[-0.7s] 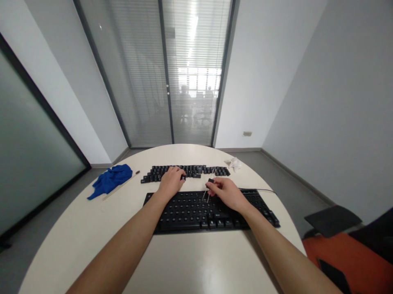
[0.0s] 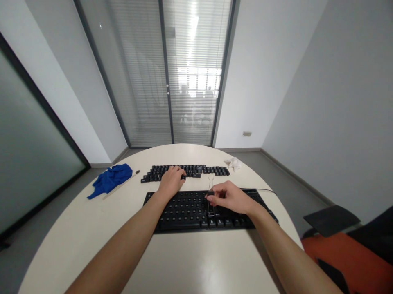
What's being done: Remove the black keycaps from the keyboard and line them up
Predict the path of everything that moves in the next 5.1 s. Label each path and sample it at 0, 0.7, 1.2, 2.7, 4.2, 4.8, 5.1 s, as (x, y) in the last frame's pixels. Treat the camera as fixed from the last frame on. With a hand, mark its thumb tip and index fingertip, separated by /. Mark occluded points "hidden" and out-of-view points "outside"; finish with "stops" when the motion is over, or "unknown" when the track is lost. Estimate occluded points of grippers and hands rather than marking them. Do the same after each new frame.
wire keycap puller with black handle: (211, 194) (212, 200) (213, 200) (217, 189) (213, 184) (214, 181) (214, 180)
small black keycap: hidden hidden hidden (207, 200) (202, 193) stops
left hand: (184, 180)/(186, 176) (183, 180)/(185, 176) (189, 175)/(191, 174) (209, 212)/(210, 202) (205, 200)/(206, 189) (206, 197)/(205, 190) (204, 195)/(206, 188)
right hand: (207, 198)/(214, 205) (207, 208)/(213, 210) (209, 208)/(208, 207) (211, 195)/(213, 202) (209, 187)/(207, 190) (209, 185)/(205, 184) (209, 184)/(205, 182)

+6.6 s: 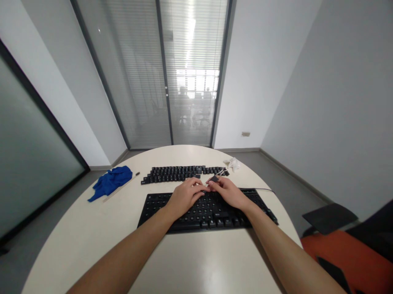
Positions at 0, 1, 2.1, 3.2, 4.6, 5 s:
wire keycap puller with black handle: (214, 179) (218, 177) (216, 179) (217, 179) (212, 195) (212, 199)
small black keycap: (202, 189) (193, 167) (188, 178) hidden (189, 179) (189, 179)
left hand: (204, 194)/(210, 190) (195, 167)/(195, 165) (188, 180)/(189, 178) (197, 181)/(200, 174) (213, 185)/(214, 187) (211, 189)/(213, 188)
right hand: (209, 182)/(208, 187) (212, 179)/(211, 179) (210, 182)/(210, 179) (212, 181)/(211, 179) (209, 210)/(210, 202) (213, 214)/(213, 206)

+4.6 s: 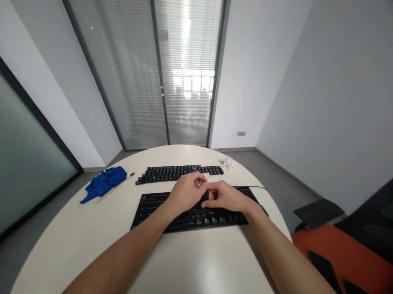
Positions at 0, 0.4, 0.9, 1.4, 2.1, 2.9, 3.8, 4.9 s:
wire keycap puller with black handle: (206, 193) (205, 197) (206, 197) (207, 199) (213, 197) (220, 197) (222, 197) (219, 196)
left hand: (206, 183)/(207, 185) (204, 187)/(206, 186) (204, 188)/(207, 188) (205, 195)/(209, 196) (210, 199)/(212, 201) (219, 199)/(217, 205) (220, 200)/(221, 204) (206, 232)/(214, 199)
right hand: (202, 207)/(204, 199) (206, 211)/(206, 203) (208, 213)/(207, 202) (212, 216)/(210, 207) (219, 214)/(215, 211) (225, 212)/(218, 207) (223, 206)/(217, 205) (219, 209)/(217, 211)

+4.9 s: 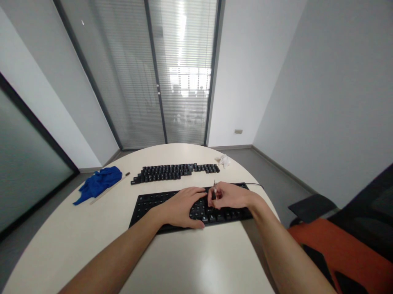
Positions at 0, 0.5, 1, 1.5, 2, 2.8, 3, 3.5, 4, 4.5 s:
wire keycap puller with black handle: (214, 194) (210, 193) (217, 190) (214, 185) stops
wide black keycap: hidden (208, 210) (208, 205) (200, 198) (188, 188) (186, 172) (188, 177) stops
left hand: (202, 230)/(209, 196) (200, 223)/(206, 202) (199, 219)/(207, 202) (200, 204)/(202, 195) (191, 190)/(194, 186) (182, 173)/(185, 169) (184, 178)/(187, 175) (181, 179)/(185, 176) stops
right hand: (214, 207)/(212, 209) (210, 203)/(208, 208) (215, 198)/(216, 202) (210, 193)/(210, 197) (208, 187)/(206, 191) stops

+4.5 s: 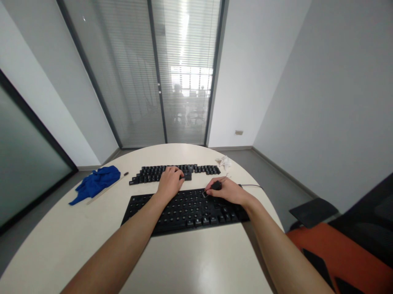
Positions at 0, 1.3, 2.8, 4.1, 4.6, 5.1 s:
black keyboard: (190, 211) (160, 210) (156, 209) stops
wire keycap puller with black handle: (216, 186) (208, 186) (193, 197) (198, 196) (198, 190) (201, 184)
small black keycap: hidden hidden hidden hidden (191, 205) (189, 190)
left hand: (183, 179)/(183, 177) (166, 233)/(178, 188) (168, 233)/(179, 188) (168, 232)/(180, 188) (167, 233)/(179, 188) (190, 200)/(189, 191)
right hand: (207, 192)/(207, 191) (197, 189)/(198, 191) (185, 208)/(189, 206) (188, 202)/(188, 202) (192, 195)/(191, 200) (196, 188)/(190, 190)

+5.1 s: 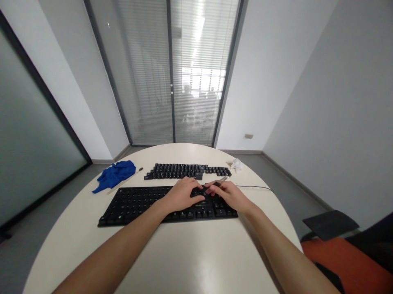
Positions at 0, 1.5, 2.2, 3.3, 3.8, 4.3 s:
wire keycap puller with black handle: (216, 185) (218, 184) (214, 187) (218, 176) (214, 173) (214, 172)
small black keycap: (204, 189) (207, 187) (203, 187) (212, 179) (210, 176) (210, 175)
left hand: (204, 198)/(203, 191) (208, 201)/(208, 198) (203, 192)/(202, 184) (207, 208)/(208, 200) stops
right hand: (211, 187)/(204, 189) (210, 185)/(209, 188) (207, 191)/(204, 188) (214, 179)/(214, 178) (212, 176)/(212, 175) (214, 176)/(213, 173)

